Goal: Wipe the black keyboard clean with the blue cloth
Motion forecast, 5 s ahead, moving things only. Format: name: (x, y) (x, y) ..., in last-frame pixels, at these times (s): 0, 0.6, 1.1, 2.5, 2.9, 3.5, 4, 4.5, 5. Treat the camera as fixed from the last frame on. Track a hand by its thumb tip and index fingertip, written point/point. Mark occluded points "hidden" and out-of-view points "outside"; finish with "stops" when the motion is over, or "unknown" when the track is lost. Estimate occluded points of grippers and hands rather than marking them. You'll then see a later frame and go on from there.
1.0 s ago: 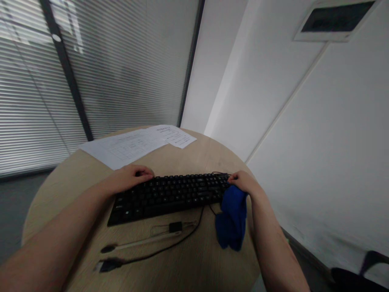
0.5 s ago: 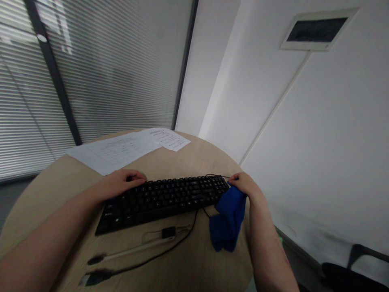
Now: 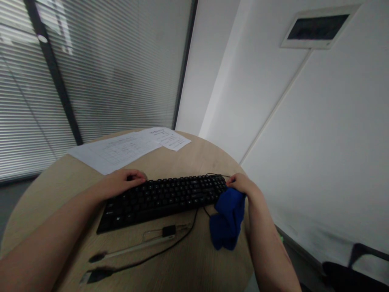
blue cloth: (229, 218) (226, 216) (226, 214) (226, 215) (229, 215) (230, 216) (188, 225) (183, 229) (179, 230)
right hand: (229, 186)/(227, 186) (216, 172)/(215, 173) (223, 175)/(222, 176) (222, 176)/(221, 177) (229, 179)/(228, 179) (226, 177)/(226, 177) (142, 198)/(139, 196) (126, 213)/(122, 214) (125, 210)/(125, 212)

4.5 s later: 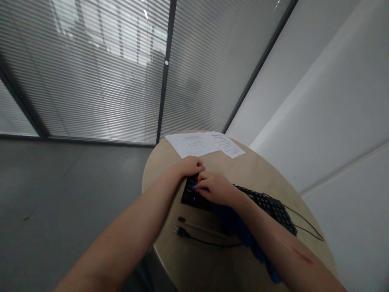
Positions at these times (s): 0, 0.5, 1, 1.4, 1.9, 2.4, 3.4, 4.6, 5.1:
blue cloth: (240, 229) (237, 228) (230, 223) (230, 222) (228, 224) (233, 223) (242, 223) (300, 240) (246, 236)
right hand: (197, 191)/(193, 190) (197, 188)/(195, 190) (196, 186)/(194, 188) (202, 187)/(199, 188) (199, 186)/(198, 191) (205, 184)/(202, 187) (214, 184)/(210, 186) (332, 220)/(314, 229) (217, 192)/(213, 192)

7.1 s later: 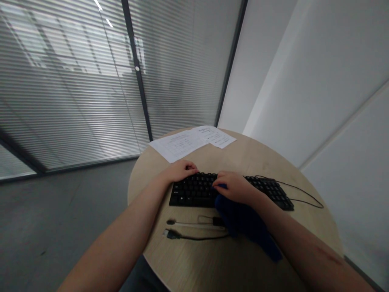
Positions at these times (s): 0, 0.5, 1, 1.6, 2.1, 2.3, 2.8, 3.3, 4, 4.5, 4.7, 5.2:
blue cloth: (244, 221) (244, 223) (257, 223) (259, 231) (258, 234) (258, 232) (260, 231) (260, 232) (260, 233) (262, 233) (260, 231) (266, 231)
right hand: (218, 188)/(214, 189) (214, 189)/(212, 192) (256, 201)/(255, 207) (224, 187)/(222, 188) (220, 189)/(218, 191) (220, 189)/(217, 191) (226, 185)/(223, 186) (225, 189)/(222, 191) (228, 188)/(225, 190) (230, 190)/(227, 192) (230, 189)/(226, 190) (237, 186)/(233, 188)

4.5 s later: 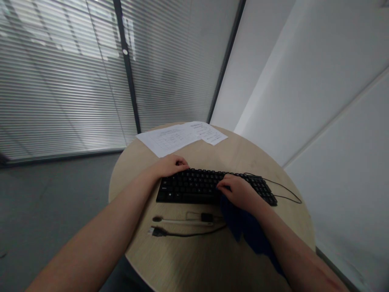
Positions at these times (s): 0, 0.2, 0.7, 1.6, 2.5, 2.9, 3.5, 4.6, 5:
blue cloth: (247, 228) (246, 226) (251, 226) (256, 226) (258, 225) (258, 226) (262, 217) (267, 222) (264, 225)
right hand: (220, 187)/(216, 189) (219, 186)/(216, 187) (226, 183)/(223, 185) (232, 182)/(229, 184) (239, 182)/(236, 184) (237, 186)/(234, 188) (255, 175)/(252, 177) (269, 184)/(266, 185) (259, 186)/(256, 187)

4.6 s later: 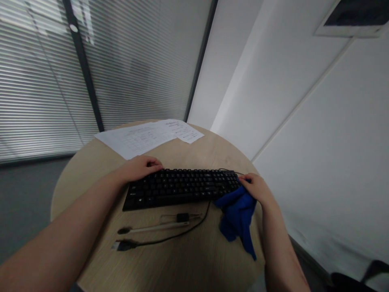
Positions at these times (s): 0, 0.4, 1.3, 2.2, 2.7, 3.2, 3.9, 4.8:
blue cloth: (239, 213) (237, 216) (238, 215) (239, 214) (238, 212) (239, 213) (239, 215) (217, 225)
right hand: (240, 179)/(238, 180) (232, 182)/(230, 183) (235, 181)/(233, 183) (239, 181)/(237, 183) (241, 178)/(238, 178) (240, 180)/(238, 181) (239, 180)/(237, 183) (166, 193)/(163, 196)

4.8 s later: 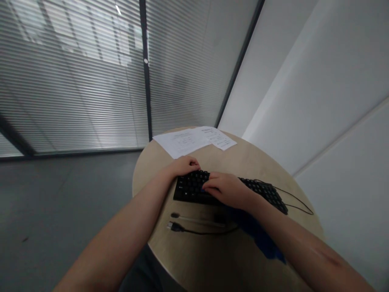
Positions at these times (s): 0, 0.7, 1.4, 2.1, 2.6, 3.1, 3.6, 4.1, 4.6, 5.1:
blue cloth: (255, 230) (236, 227) (232, 220) (230, 225) (231, 225) (236, 221) (233, 224) (236, 222) stops
right hand: (207, 189)/(203, 191) (184, 189)/(182, 192) (196, 184)/(193, 185) (196, 189)/(194, 191) (197, 190)/(196, 193) (206, 181)/(204, 185) (204, 190)/(203, 195) (210, 189)/(207, 191) (212, 190)/(209, 194) (213, 193)/(209, 195)

